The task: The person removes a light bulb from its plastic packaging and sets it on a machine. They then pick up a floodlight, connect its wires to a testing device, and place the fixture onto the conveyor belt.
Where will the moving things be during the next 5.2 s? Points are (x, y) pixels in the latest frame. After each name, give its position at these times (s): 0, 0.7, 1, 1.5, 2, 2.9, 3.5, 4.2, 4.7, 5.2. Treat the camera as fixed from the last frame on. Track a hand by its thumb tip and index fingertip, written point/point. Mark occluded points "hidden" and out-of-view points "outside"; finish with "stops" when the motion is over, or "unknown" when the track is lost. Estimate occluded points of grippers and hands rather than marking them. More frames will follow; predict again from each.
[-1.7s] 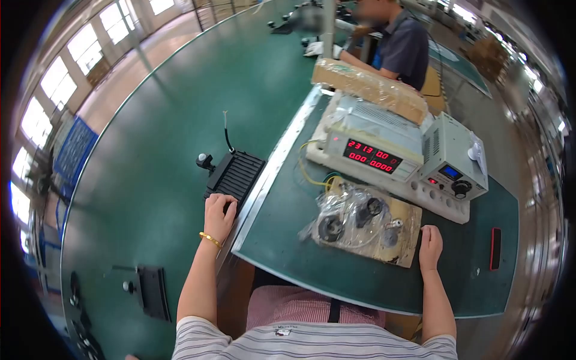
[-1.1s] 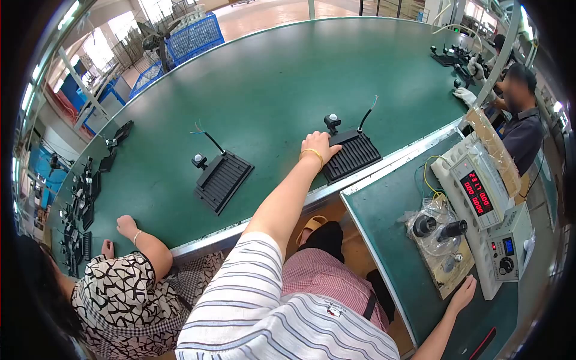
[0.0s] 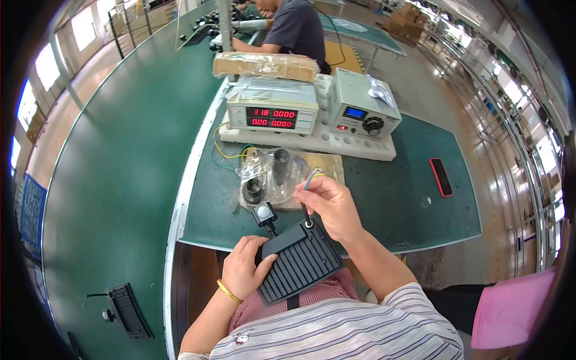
black floodlight with motion sensor: (298, 262) (322, 255) (322, 256) (319, 253) stops
left hand: (273, 257)/(265, 242) (306, 246)/(299, 230) (307, 246)/(300, 231) (306, 242)/(298, 229) (304, 243)/(297, 229) (303, 240)/(296, 226) (309, 212)/(307, 206) (319, 194)/(314, 189) (294, 239)/(288, 223) (300, 250)/(292, 234)
right hand: (301, 194)/(299, 189) (338, 174)/(341, 175) (335, 178)/(336, 183) (326, 179)/(328, 185) (326, 178)/(328, 183) (332, 181)/(331, 187) (329, 203)/(326, 204) (329, 199)/(328, 198) (339, 182)/(339, 186) (328, 179)/(333, 182)

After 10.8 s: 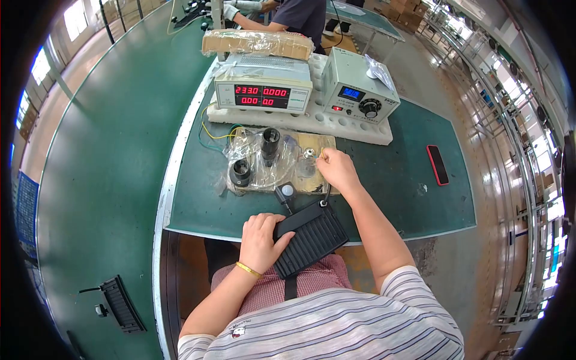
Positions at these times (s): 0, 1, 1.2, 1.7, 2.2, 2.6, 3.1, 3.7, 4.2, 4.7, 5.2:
black floodlight with motion sensor: (308, 238) (306, 237) (306, 238) (318, 238) (383, 239) (441, 147) (403, 118) stops
right hand: (319, 160)/(323, 163) (319, 161)/(324, 162) (319, 160)/(324, 162) (322, 160)/(325, 161) (401, 206)/(391, 209) (464, 140)/(456, 140) (420, 126)/(420, 131) (401, 164)/(407, 158) stops

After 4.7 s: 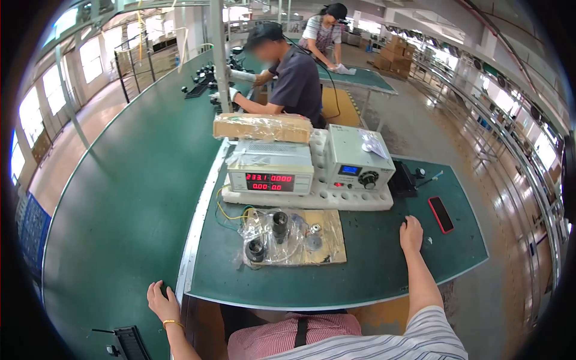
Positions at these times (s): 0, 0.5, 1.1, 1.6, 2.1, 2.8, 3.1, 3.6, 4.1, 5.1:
black floodlight with motion sensor: (131, 345) (131, 345) (131, 345) (134, 357) outside stops
left hand: (166, 290)/(159, 284) (168, 290)/(160, 285) (166, 288)/(164, 293) (129, 326)/(121, 321) (148, 356)/(142, 349) (152, 268)/(145, 262) (152, 268)/(146, 262) (152, 268)/(145, 262) (152, 268)/(145, 262) (188, 216)/(184, 207)

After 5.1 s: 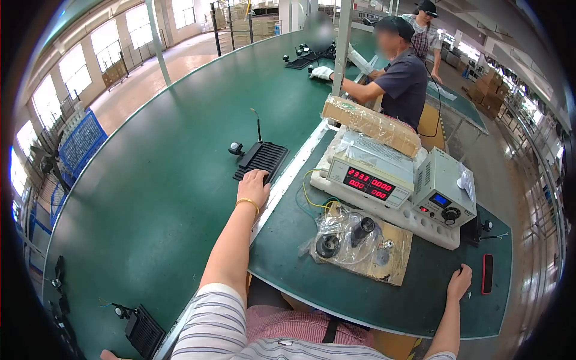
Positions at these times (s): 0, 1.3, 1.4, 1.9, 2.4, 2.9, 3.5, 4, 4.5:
black floodlight with motion sensor: (262, 162) (251, 297) (293, 320) (353, 347) (351, 340) (362, 324) (359, 317) stops
left hand: (267, 186)/(265, 175) (231, 281)/(226, 269) (276, 303)/(271, 289) (338, 325)/(337, 312) (346, 324)/(344, 309) (362, 312)/(361, 297) stops
right hand: (460, 272)/(464, 265) (371, 273)/(363, 264) (350, 282)/(340, 270) (380, 284)/(370, 277) (400, 272)/(399, 269) (412, 254)/(410, 257) (395, 250)/(393, 255) stops

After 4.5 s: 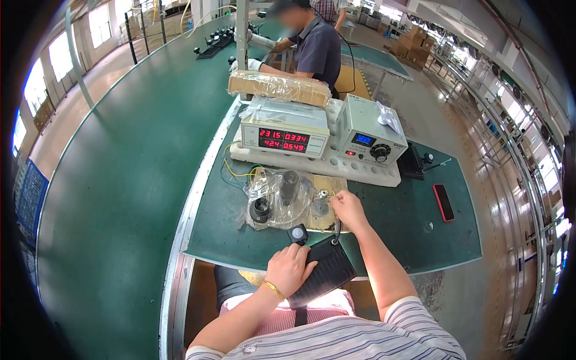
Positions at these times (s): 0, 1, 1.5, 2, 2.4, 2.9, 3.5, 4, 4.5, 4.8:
black floodlight with motion sensor: (318, 270) (136, 304) (141, 332) stops
black floodlight with motion sensor: hidden (195, 135) (195, 135) (171, 183) (156, 247) (152, 247) (312, 293) (323, 292) (323, 283) (321, 275)
left hand: (316, 263)/(307, 250) (122, 303)/(115, 297) (128, 277)/(125, 272) (178, 202)/(170, 193) (140, 238)/(131, 236) (137, 242)/(130, 236) (293, 277)/(289, 261) (310, 279)/(303, 263) (318, 271)/(312, 257) (317, 266)/(311, 252)
right hand: (331, 199)/(335, 202) (386, 200)/(385, 196) (375, 201)/(375, 197) (372, 202)/(372, 199) (371, 202)/(372, 199) (370, 204)/(372, 200) (327, 226)/(313, 225) (344, 209)/(350, 208) (349, 208)/(350, 206) (342, 202)/(343, 202)

